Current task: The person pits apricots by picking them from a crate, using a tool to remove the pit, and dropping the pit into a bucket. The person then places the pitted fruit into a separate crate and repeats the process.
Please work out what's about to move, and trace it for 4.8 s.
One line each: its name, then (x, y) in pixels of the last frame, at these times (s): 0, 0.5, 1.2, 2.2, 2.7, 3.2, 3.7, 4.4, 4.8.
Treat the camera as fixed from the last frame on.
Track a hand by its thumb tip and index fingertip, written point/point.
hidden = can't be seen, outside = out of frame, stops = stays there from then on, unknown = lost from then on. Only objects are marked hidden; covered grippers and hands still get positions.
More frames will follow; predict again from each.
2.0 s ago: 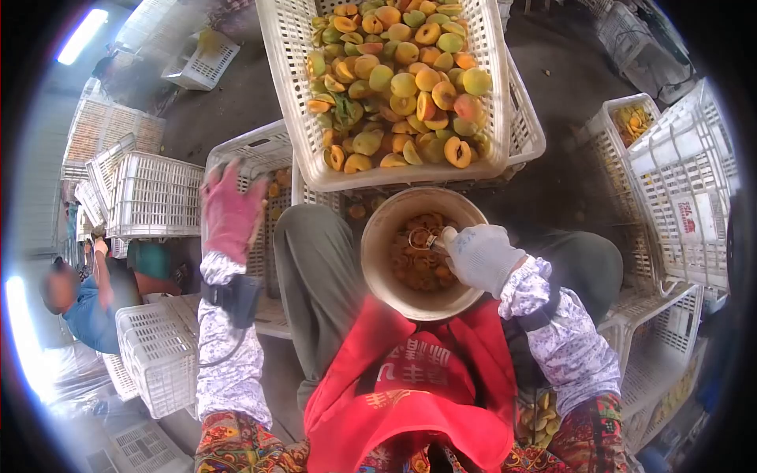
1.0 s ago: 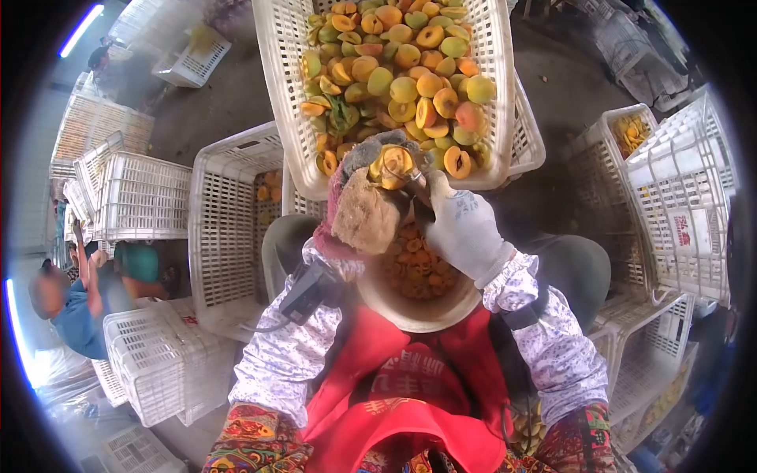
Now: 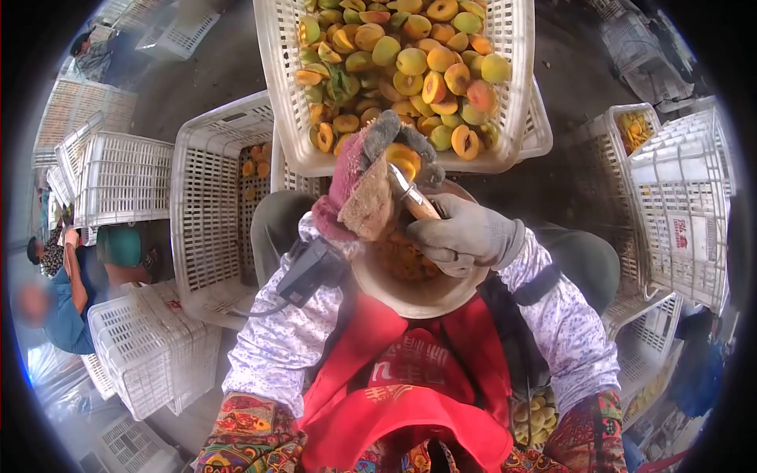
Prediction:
metal loop pitting tool with wooden handle: (410, 195) (430, 246) (442, 172) (408, 180) (414, 186) (413, 178) (414, 200) (434, 248) (438, 186)
apricot half: hidden hidden (409, 139) (383, 154) (395, 158) (395, 152) (407, 171) hidden hidden
left hand: (384, 127)/(407, 142) (260, 152)/(250, 123) (385, 139)/(396, 118) (366, 153)/(386, 147) (373, 136)/(398, 137) (373, 133)/(394, 127) (399, 132)/(421, 148) (352, 151)/(344, 120) (404, 149)/(398, 125)
right hand: (411, 231)/(411, 245) (450, 258)/(449, 250) (447, 201)/(458, 168) (414, 211)/(416, 179) (413, 212)/(416, 189) (408, 209)/(419, 180) (417, 241)/(422, 250) (447, 259)/(448, 251) (442, 206)/(446, 199)

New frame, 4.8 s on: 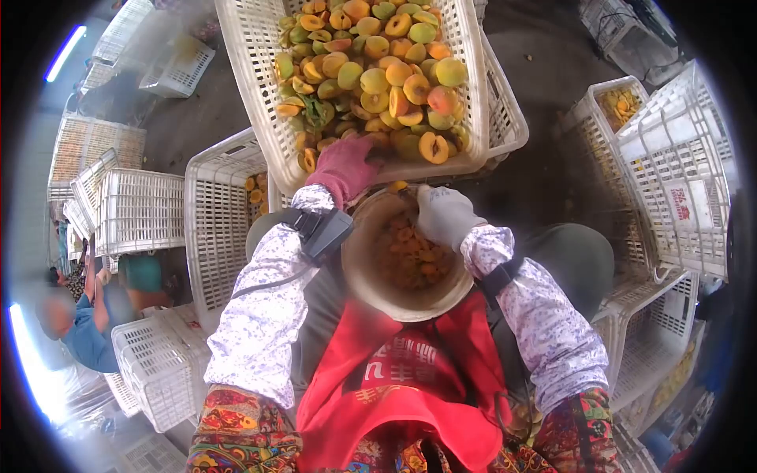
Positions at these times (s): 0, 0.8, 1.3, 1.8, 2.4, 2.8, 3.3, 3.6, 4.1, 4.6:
metal loop pitting tool with wooden handle: (414, 193) (418, 221) (399, 175) (386, 170) (386, 180) (389, 185) (387, 191) (380, 192) (423, 251) (436, 220)
left hand: (378, 163)/(371, 142) (363, 148)/(372, 140) (355, 155)/(366, 135) (347, 150)/(367, 142) (343, 135)/(364, 139) (350, 125)/(380, 140) (362, 136)/(386, 148) (354, 145)/(375, 140) (241, 198)/(230, 186) (384, 146)/(367, 131)
right hand: (419, 212)/(424, 204) (425, 237)/(434, 221) (408, 194)/(413, 168) (404, 197)/(402, 163) (402, 205)/(398, 179) (398, 212)/(400, 183) (389, 215)/(396, 199) (383, 230)/(386, 228) (432, 260)/(441, 248) (447, 237)/(458, 220)

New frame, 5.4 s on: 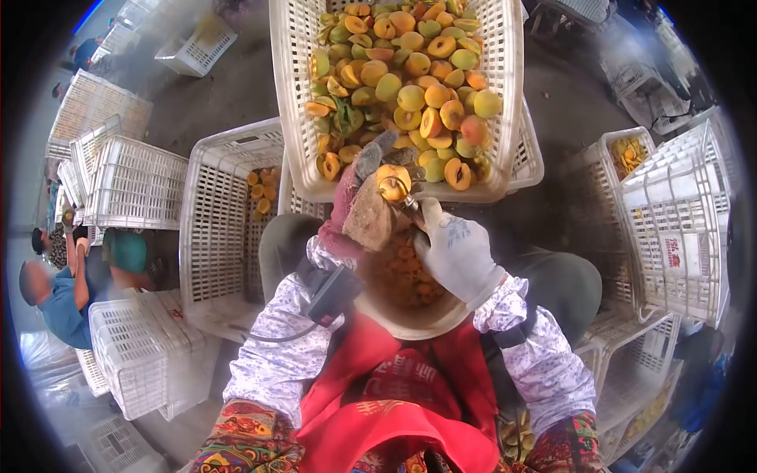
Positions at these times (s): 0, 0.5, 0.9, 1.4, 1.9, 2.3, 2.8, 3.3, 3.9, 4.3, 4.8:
metal loop pitting tool with wooden handle: (412, 207) (409, 206) (411, 206) (400, 221) (420, 274) (420, 249) (436, 221) (411, 202) (401, 217) (399, 242) (427, 283)
apricot half: (393, 182) (392, 185) (391, 180) (392, 196) (249, 195) hidden hidden hidden hidden hidden hidden
apricot half: hidden hidden hidden hidden hidden hidden (361, 169) (392, 181) (386, 189) (386, 211) hidden
left hand: (379, 169)/(395, 152) (379, 152)/(394, 139) (369, 143)/(402, 147) (373, 154)/(406, 158) (231, 174)/(244, 167) (370, 170)/(364, 151) (361, 163)/(364, 150) (406, 199)/(398, 163) (383, 186)/(388, 176) (367, 164)/(395, 189) (227, 182)/(220, 169)
right hand: (418, 231)/(428, 212) (415, 235)/(422, 213) (409, 230)/(421, 211) (397, 250)/(400, 253) (431, 287)/(438, 277) (438, 261)/(440, 252) (441, 242)/(454, 226) (419, 234)/(427, 206) (396, 241)/(403, 228) (404, 276)/(401, 282) (445, 296)/(444, 288)

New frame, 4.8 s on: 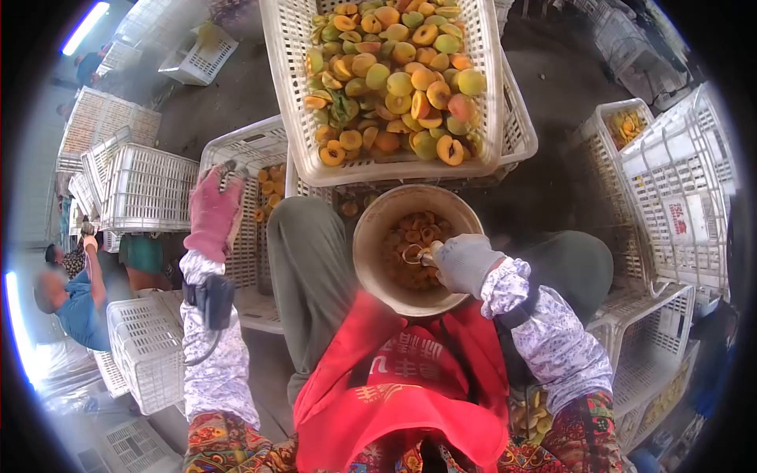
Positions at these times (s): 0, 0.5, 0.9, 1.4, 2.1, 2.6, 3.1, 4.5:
metal loop pitting tool with wooden handle: (427, 257) (435, 256) (437, 187) (416, 185) (405, 197) (401, 231) (422, 219) (436, 201)
apricot half: (450, 150) (459, 147) (407, 167) (390, 169) (384, 172) (329, 166) hidden hidden
left hand: (235, 171)/(228, 161) (455, 152)/(441, 132) (387, 162)/(395, 149) (360, 161)/(385, 161) (360, 146)/(381, 153) (299, 148)/(323, 141) (359, 144)/(351, 129) (324, 130)/(330, 120)
right hand: (445, 267)/(444, 260) (451, 265)/(453, 260) (447, 210)/(455, 192) (428, 210)/(431, 182) (404, 217)/(410, 204) (406, 260)/(413, 258) (435, 236)/(444, 221) (427, 204)/(444, 190)

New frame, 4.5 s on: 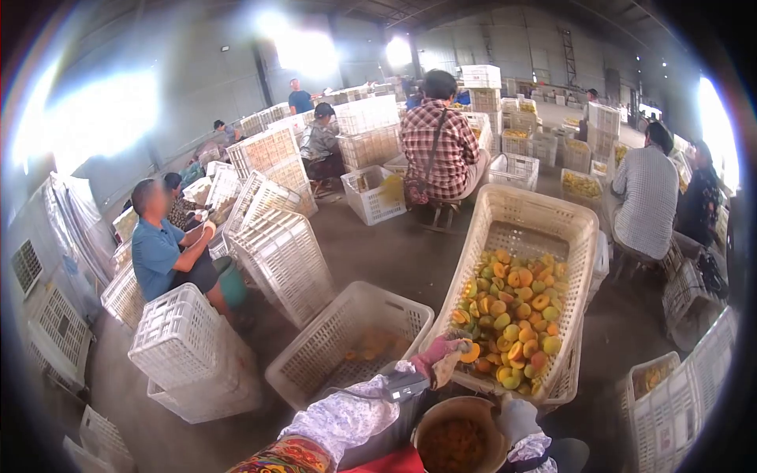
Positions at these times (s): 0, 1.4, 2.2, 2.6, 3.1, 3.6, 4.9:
metal loop pitting tool with wooden handle: (498, 409) (499, 399) (495, 371) (496, 377) (497, 381) (489, 384) (486, 397)
apricot half: (470, 351) (466, 369) (481, 350) (482, 359) (486, 364) (486, 364) (490, 378)
left hand: (468, 341)/(473, 338) (463, 363)/(472, 356) (472, 341)/(486, 336) (470, 346)/(484, 347) (479, 357)/(490, 349) (481, 359)/(491, 354) (489, 356)/(495, 367)
right hand: (493, 409)/(505, 405) (490, 405)/(505, 397) (492, 386)/(503, 379) (493, 388)/(503, 375) (494, 393)/(505, 380) (489, 404)/(498, 387) (479, 410)/(477, 411)

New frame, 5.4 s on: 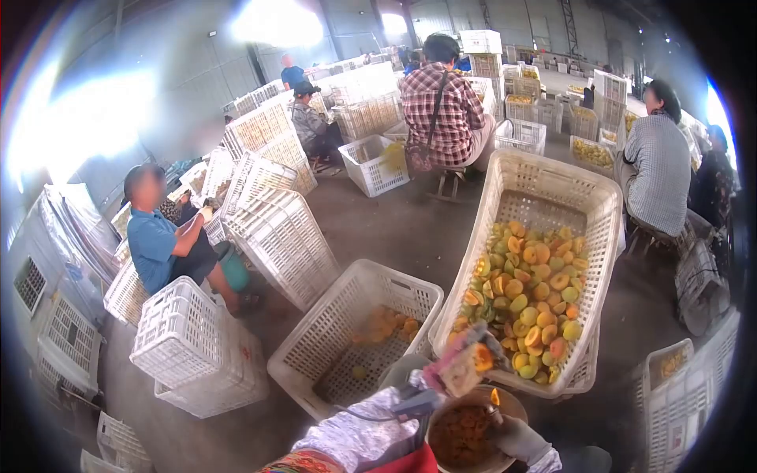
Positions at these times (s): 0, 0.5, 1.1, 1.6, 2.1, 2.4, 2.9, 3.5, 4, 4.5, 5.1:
metal loop pitting tool with wooden handle: (497, 417) (496, 430) hidden hidden (517, 387) (505, 382) (513, 380) (513, 370) (507, 371) (500, 380) (507, 375)
left hand: (467, 341)/(490, 334) (371, 338)/(370, 330) (510, 314)/(521, 298) (493, 300)/(500, 287) (491, 339)/(506, 334) (483, 331)/(498, 322) (482, 323)/(499, 317) (475, 331)/(493, 330) (496, 346)/(507, 344) (501, 343)/(512, 344) (502, 343)/(512, 345)
right hand: (489, 435)/(492, 433) (491, 438)/(504, 430) (509, 419)/(512, 413) (510, 410)/(515, 397) (511, 403)/(521, 394) (509, 399)/(521, 382) (514, 386)/(527, 374) (509, 380)/(521, 375) (505, 386)/(515, 376) (493, 391)/(501, 381) (503, 394)/(515, 376)

